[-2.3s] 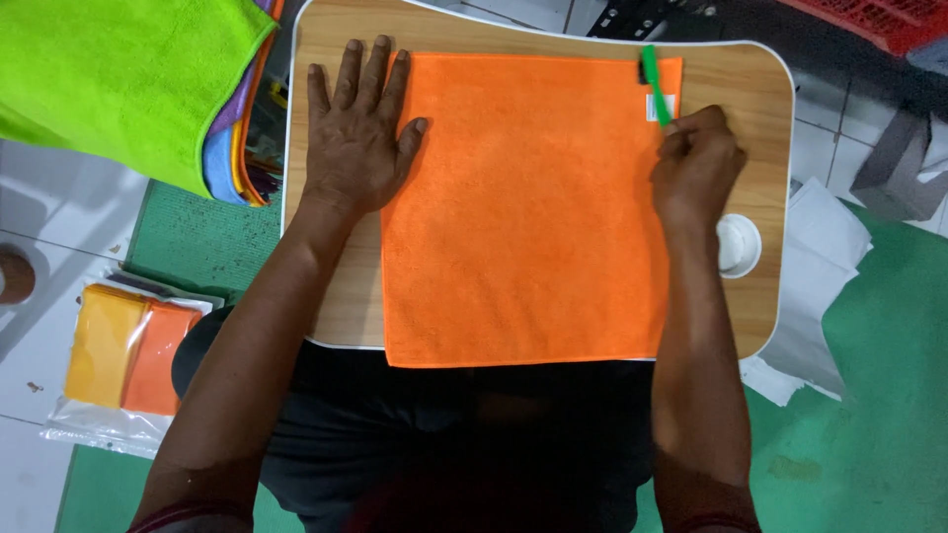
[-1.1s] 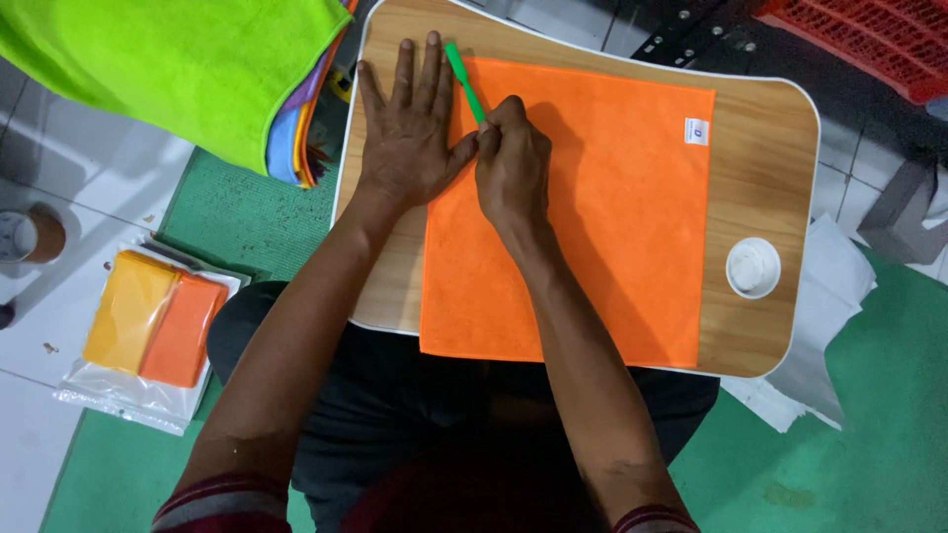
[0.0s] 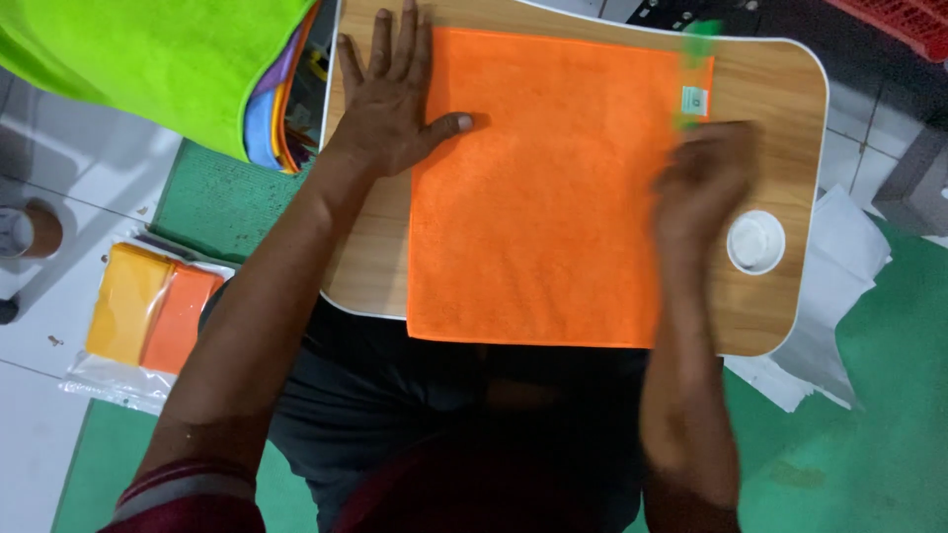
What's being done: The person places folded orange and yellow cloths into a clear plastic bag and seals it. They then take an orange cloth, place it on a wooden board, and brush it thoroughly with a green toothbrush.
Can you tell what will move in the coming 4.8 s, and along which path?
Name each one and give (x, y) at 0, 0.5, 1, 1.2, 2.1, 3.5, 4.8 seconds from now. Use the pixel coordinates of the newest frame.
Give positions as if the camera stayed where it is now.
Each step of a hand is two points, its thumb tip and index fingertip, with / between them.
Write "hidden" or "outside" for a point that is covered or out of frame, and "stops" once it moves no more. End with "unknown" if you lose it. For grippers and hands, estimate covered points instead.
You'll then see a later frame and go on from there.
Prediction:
green toothbrush: (692, 89) (454, 97) (593, 108) (658, 119) (483, 130) (722, 164) (641, 172)
left hand: (478, 119)/(428, 16) (466, 136)/(428, 24) (466, 133)/(440, 34) (468, 133)/(441, 34) (456, 166)/(426, 27) (454, 165)/(443, 49) (450, 184)/(444, 67)
right hand: (693, 156)/(689, 142) (478, 133)/(476, 140) (620, 152)/(610, 151) (681, 161)/(670, 160) (513, 171)/(511, 175) (744, 218)/(732, 214) (664, 219)/(653, 213)

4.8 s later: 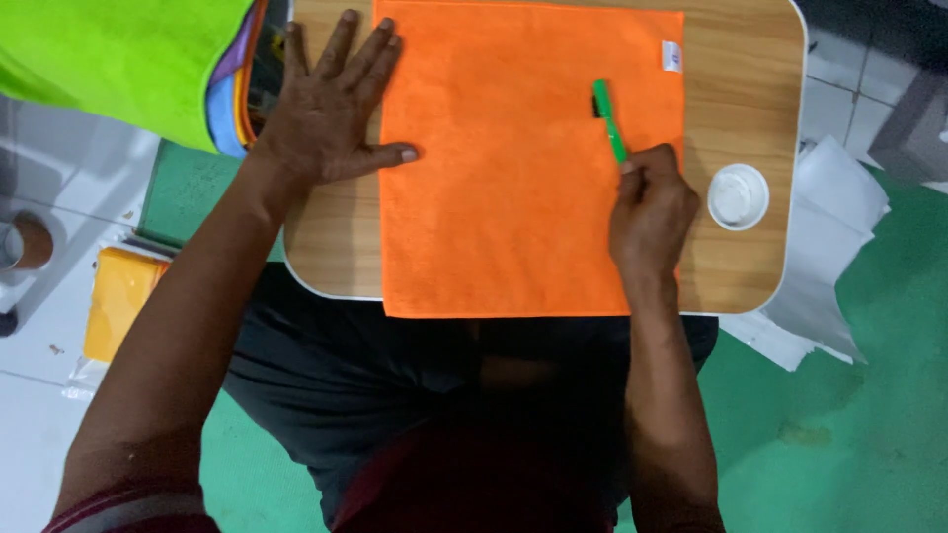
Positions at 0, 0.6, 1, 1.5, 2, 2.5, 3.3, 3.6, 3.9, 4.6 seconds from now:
green toothbrush: (612, 130) (690, 145) (427, 151) (498, 153) (684, 168) (496, 174) (652, 177) (712, 185) (595, 196) (497, 184)
left hand: (417, 158)/(400, 37) (413, 170)/(397, 36) (392, 128)/(380, 32) (429, 176)/(416, 74) (431, 175)/(418, 72) (435, 192)/(417, 83) (438, 188)/(422, 104) (438, 188)/(421, 102) (432, 209)/(408, 103) (429, 208)/(404, 110)
right hand: (639, 177)/(627, 172) (695, 199)/(680, 199) (454, 187)/(455, 201) (523, 191)/(521, 195) (704, 212)/(696, 212) (524, 215)/(520, 219) (671, 220)/(664, 219) (721, 230)/(716, 229) (613, 243)/(604, 247) (519, 220)/(517, 225)

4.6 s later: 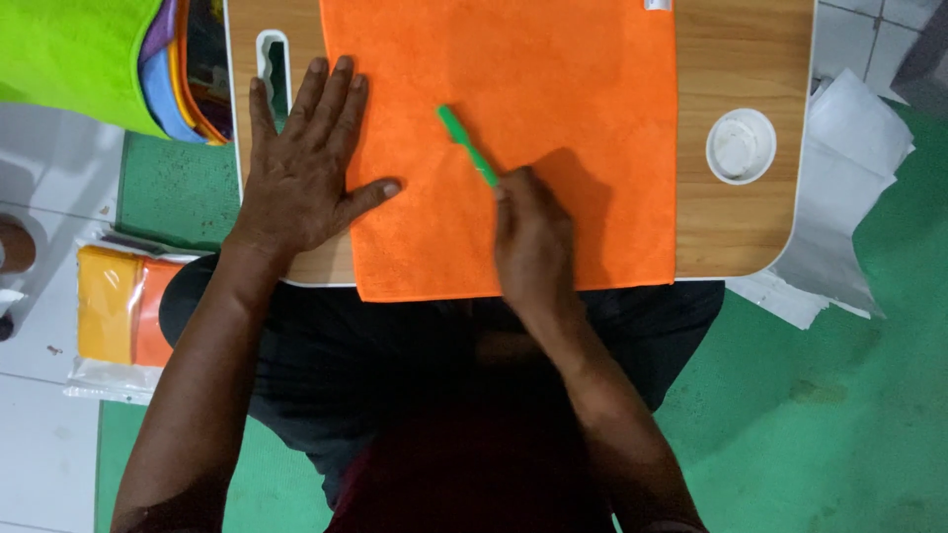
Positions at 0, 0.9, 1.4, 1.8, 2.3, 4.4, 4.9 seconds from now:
green toothbrush: (474, 152) (485, 189) (443, 178) (648, 168) (716, 180) (666, 102) (430, 204)
orange cloth with white label: (505, 121) (505, 121) (505, 121) (505, 121) (505, 121) hidden (516, 81)
left hand: (401, 184)/(364, 75) (400, 223)/(347, 73) (399, 211)/(363, 86) (401, 226)/(367, 84) (404, 232)/(366, 91) unknown
right hand: (501, 191)/(500, 196) (519, 224)/(515, 229) (479, 210)/(477, 218) (675, 215)/(666, 214) (715, 236)/(706, 236) (680, 151)/(675, 152) (463, 236)/(461, 239)

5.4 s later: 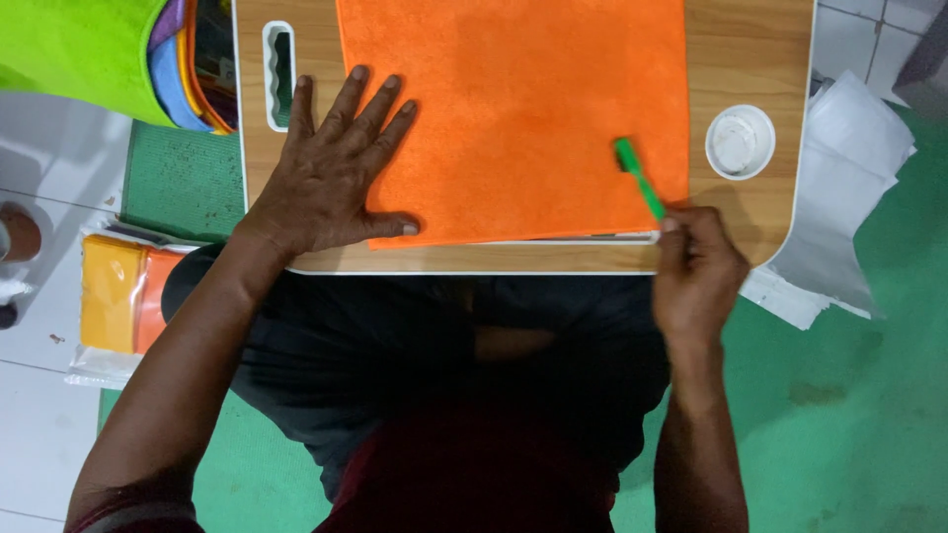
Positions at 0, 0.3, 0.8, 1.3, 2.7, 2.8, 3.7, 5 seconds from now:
green toothbrush: (644, 185) (726, 190) (438, 224) (628, 210) (646, 254) (673, 255) (399, 199) (491, 250)
left hand: (422, 230)/(415, 103) (422, 231)/(416, 102) (417, 242)/(408, 103) (419, 243)/(412, 104) (412, 250)/(420, 111) (412, 251)/(418, 110) (387, 93)/(396, 24) (385, 89)/(394, 22)
right hand: (674, 222)/(663, 225) (744, 237)/(736, 238) (476, 257)/(467, 255) (661, 248)/(648, 250) (676, 289)/(668, 287) (705, 289)/(695, 290) (447, 210)/(446, 218) (535, 275)/(528, 280)

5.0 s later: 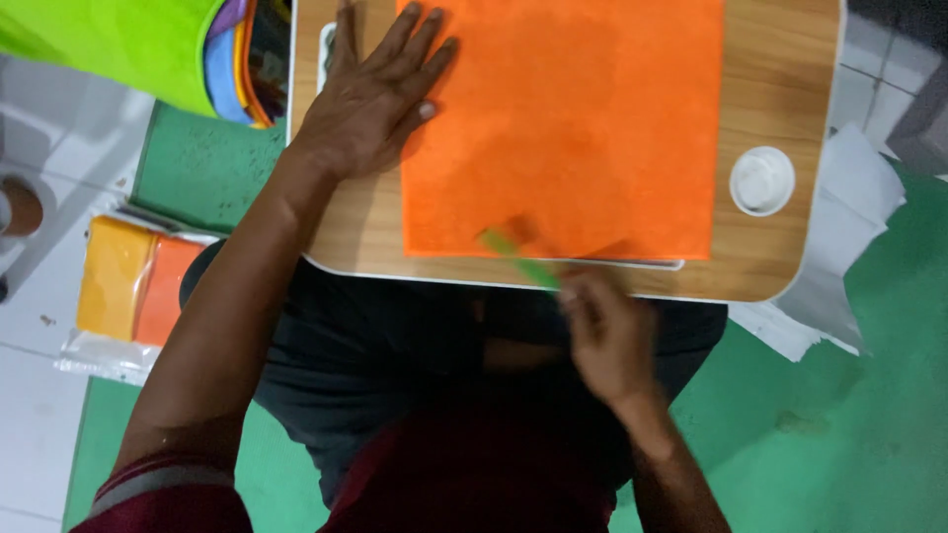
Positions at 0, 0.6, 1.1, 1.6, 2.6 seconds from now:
green toothbrush: (526, 265) (450, 161) (434, 76) (551, 100) (777, 146)
left hand: (438, 100)/(454, 38) (471, 276)/(470, 202) (444, 283)/(457, 224) (422, 274)/(454, 225) (398, 272)/(419, 255)
right hand: (569, 292)/(560, 296) (498, 149)/(500, 161) (489, 49)/(473, 60) unknown

